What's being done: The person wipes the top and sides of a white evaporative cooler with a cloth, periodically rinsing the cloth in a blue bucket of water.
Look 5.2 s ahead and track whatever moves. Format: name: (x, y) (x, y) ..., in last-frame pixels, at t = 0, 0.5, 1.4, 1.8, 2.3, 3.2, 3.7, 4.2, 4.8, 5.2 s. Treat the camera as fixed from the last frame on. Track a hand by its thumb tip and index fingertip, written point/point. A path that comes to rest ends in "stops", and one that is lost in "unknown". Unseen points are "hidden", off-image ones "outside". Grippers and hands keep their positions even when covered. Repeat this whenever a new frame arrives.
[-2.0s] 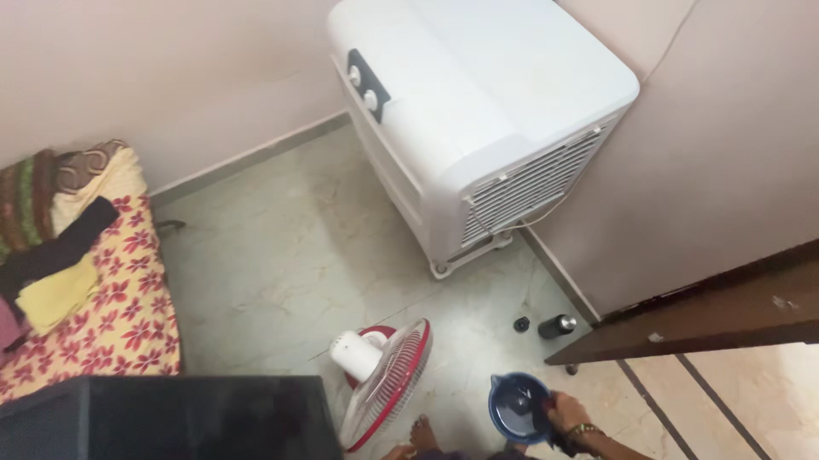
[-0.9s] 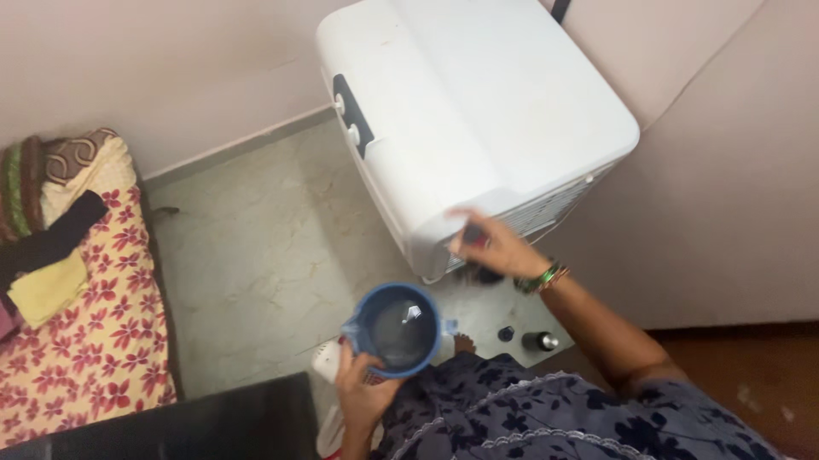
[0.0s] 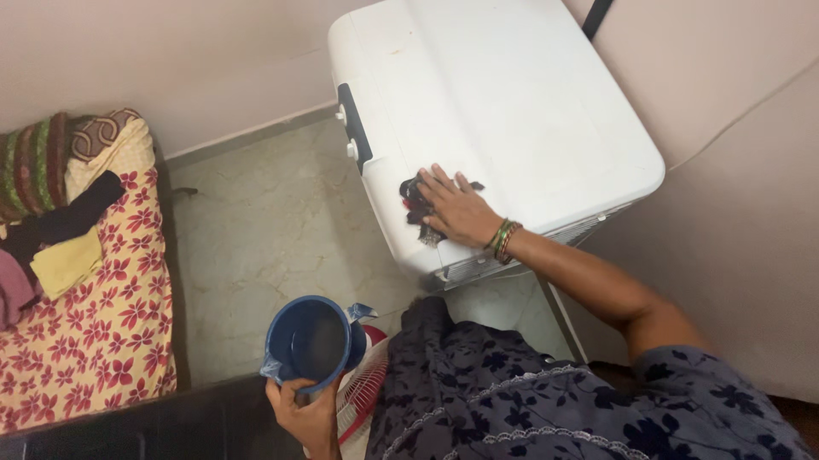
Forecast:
blue plastic water jug: (312, 344) (299, 250) (261, 105) (279, 29) (289, 0) outside outside (372, 2) outside outside
dark red and black cloth: (427, 204) (403, 112) (453, 84) (613, 127) outside (527, 148) (560, 65) (645, 161) outside (472, 39)
left hand: (339, 370)/(317, 380) (319, 278)/(294, 279) (269, 133)/(249, 121) (280, 62)/(259, 48) (278, 18)/(263, 3) outside outside outside outside outside
right hand: (424, 219)/(421, 181) (399, 123)/(393, 88) (443, 89)/(467, 61) (599, 125)/(644, 120) outside (522, 128)/(559, 140) (549, 52)/(572, 62) (626, 157)/(654, 164) outside (452, 47)/(465, 31)

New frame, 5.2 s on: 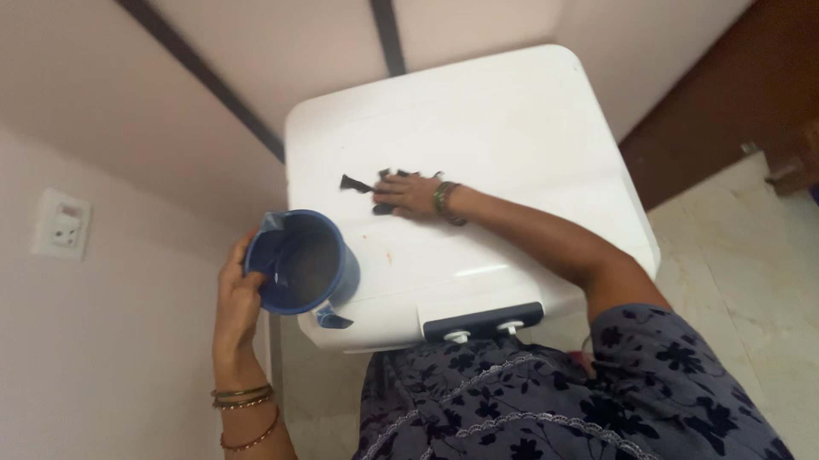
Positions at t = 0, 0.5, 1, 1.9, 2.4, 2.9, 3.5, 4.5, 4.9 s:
blue plastic water jug: (298, 263) (292, 272) (293, 287) (290, 287) (290, 276) (282, 274) (293, 269) stops
dark red and black cloth: (390, 190) (569, 182) (525, 260) (572, 293) (398, 295) (466, 256) (521, 197) (425, 158) (445, 235)
left hand: (263, 272)/(262, 230) (326, 301)/(304, 281) (327, 342)/(287, 300) (335, 344)/(296, 323) (325, 334)/(286, 320) (317, 327)/(278, 313) (333, 312)/(291, 303) (324, 312)/(290, 306) (325, 307)/(288, 298)
right hand: (394, 214)/(376, 197) (550, 205)/(549, 180) (528, 275)/(513, 256) (534, 300)/(542, 275) (360, 325)/(367, 295) (442, 263)/(455, 231) (493, 214)/(498, 205) (425, 173)/(414, 151) (448, 223)/(428, 213)

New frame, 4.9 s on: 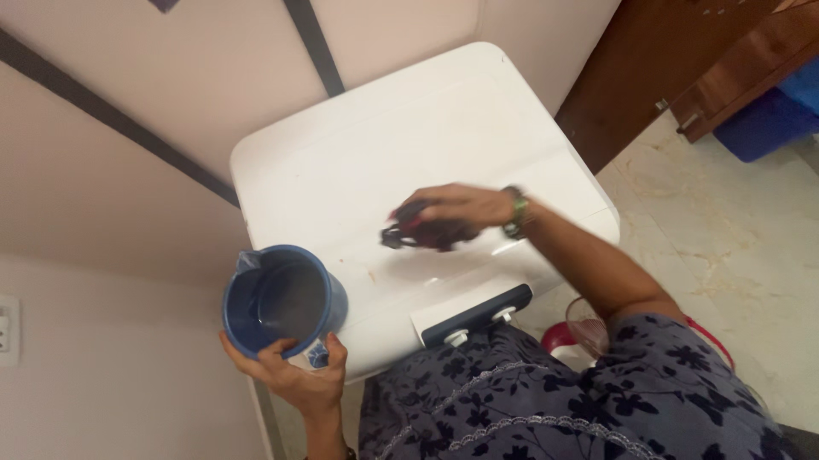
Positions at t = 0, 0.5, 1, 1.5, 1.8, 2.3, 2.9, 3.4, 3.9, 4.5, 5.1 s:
blue plastic water jug: (279, 303) (281, 299) (280, 302) (288, 310) (274, 308) (195, 416) outside (130, 424) (139, 414) (127, 444) (216, 443)
dark red and black cloth: (429, 229) (485, 233) (467, 190) (497, 88) (359, 111) (301, 141) (262, 210) (311, 316) (344, 251) (496, 198) (315, 348)
left hand: (327, 332)/(285, 334) (327, 330)/(286, 332) (329, 336)/(288, 338) (333, 342)/(293, 346) (319, 337)/(284, 348) (232, 440)/(202, 457) outside (157, 447)/(131, 456) (163, 444)/(137, 452) outside outside
right hand: (429, 216)/(406, 213) (498, 220)/(496, 183) (456, 207)/(452, 197) (466, 84)/(488, 64) (346, 131)/(345, 122) (289, 157)/(284, 138) (267, 242)/(256, 231) (306, 331)/(289, 318) (341, 263)/(334, 267) (479, 212)/(486, 185) (310, 353)/(293, 340)

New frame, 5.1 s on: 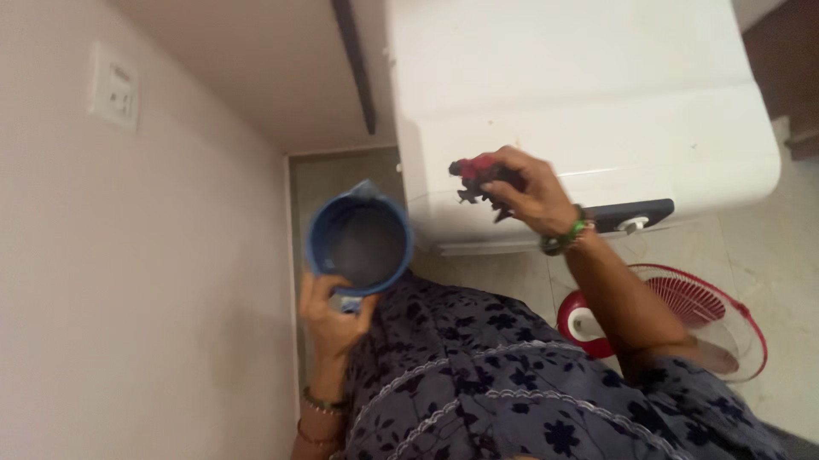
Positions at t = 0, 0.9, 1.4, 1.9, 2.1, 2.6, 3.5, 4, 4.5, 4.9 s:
blue plastic water jug: (360, 243) (465, 252) (469, 259) (461, 262) (458, 265) (458, 276) stops
dark red and black cloth: (485, 180) (438, 244) (446, 261) (451, 278) (448, 263) (474, 289) (492, 296) (466, 272) (462, 260) (453, 268)
left hand: (374, 287)/(347, 282) (466, 301)/(438, 286) (471, 309)/(444, 298) (467, 311)/(438, 300) (462, 313)/(434, 300) (458, 323)/(434, 311) (452, 323)/(431, 309) (457, 321)/(431, 307) (459, 319)/(434, 305) (459, 319)/(437, 292)
right hand: (478, 183)/(464, 166) (451, 259)/(427, 237) (456, 294)/(437, 269) (459, 293)/(455, 274) (465, 278)/(445, 264) (474, 308)/(501, 297) (517, 318)/(485, 308) (472, 286)/(445, 293) (424, 271)/(449, 277) (415, 278)/(443, 286)

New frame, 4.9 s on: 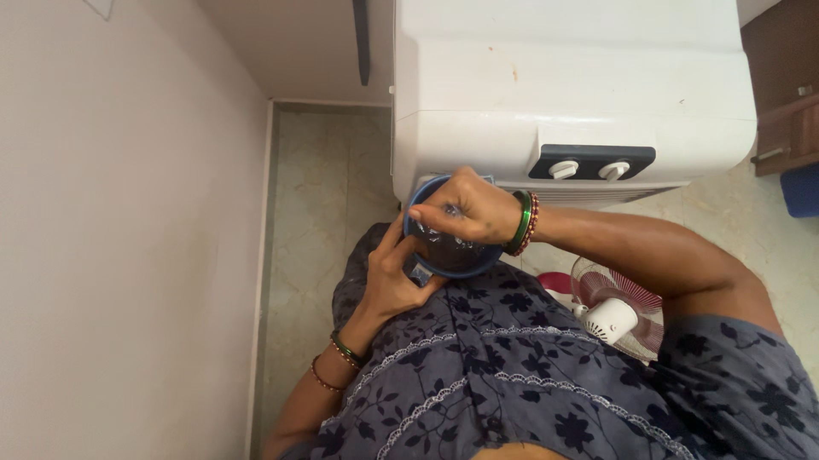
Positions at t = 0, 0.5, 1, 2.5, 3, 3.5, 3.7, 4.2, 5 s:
blue plastic water jug: (454, 230) (446, 231) (412, 206) (352, 159) (356, 175) (365, 176) stops
dark red and black cloth: (454, 213) (480, 204) (461, 136) hidden hidden hidden (535, 104) (478, 127) (632, 95)
left hand: (448, 272)/(431, 242) (445, 269)/(425, 249) (408, 263)/(384, 249) (371, 186)/(361, 188) (374, 204)/(362, 202) (414, 194)/(391, 187) (414, 146)/(396, 135) (480, 127)/(475, 106) (495, 102)/(493, 80)
right hand: (417, 215)/(440, 232) (433, 207)/(464, 218) (440, 129)/(451, 127) unknown

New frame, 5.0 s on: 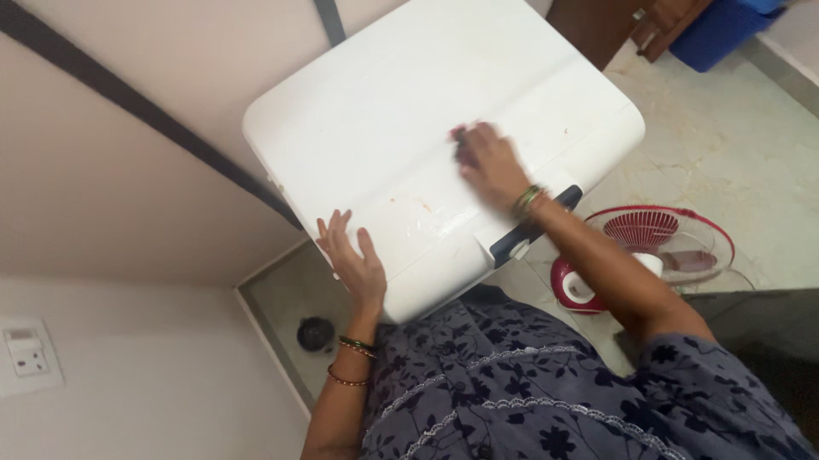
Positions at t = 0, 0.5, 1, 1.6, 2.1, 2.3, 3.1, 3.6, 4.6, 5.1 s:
dark red and black cloth: (466, 146) (503, 137) (422, 226) (516, 115) (400, 137) (403, 198) (398, 256) (551, 113) (447, 148) (582, 76)
left hand: (362, 231)/(348, 213) (341, 220)/(337, 208) (365, 193)/(358, 191) (340, 201)/(342, 191) (323, 210)/(330, 204) (323, 212)/(328, 205) (294, 238)/(306, 211) (311, 224)/(322, 204) (340, 220)/(325, 208) (276, 296)/(267, 278)
right hand: (469, 172)/(459, 143) (509, 150)/(492, 133) (429, 249)/(420, 247) (526, 136)/(514, 102) (389, 140)/(393, 144) (409, 212)/(405, 212) (405, 271)/(386, 262) (554, 126)/(546, 120) (448, 158)/(443, 146) (574, 94)/(566, 86)

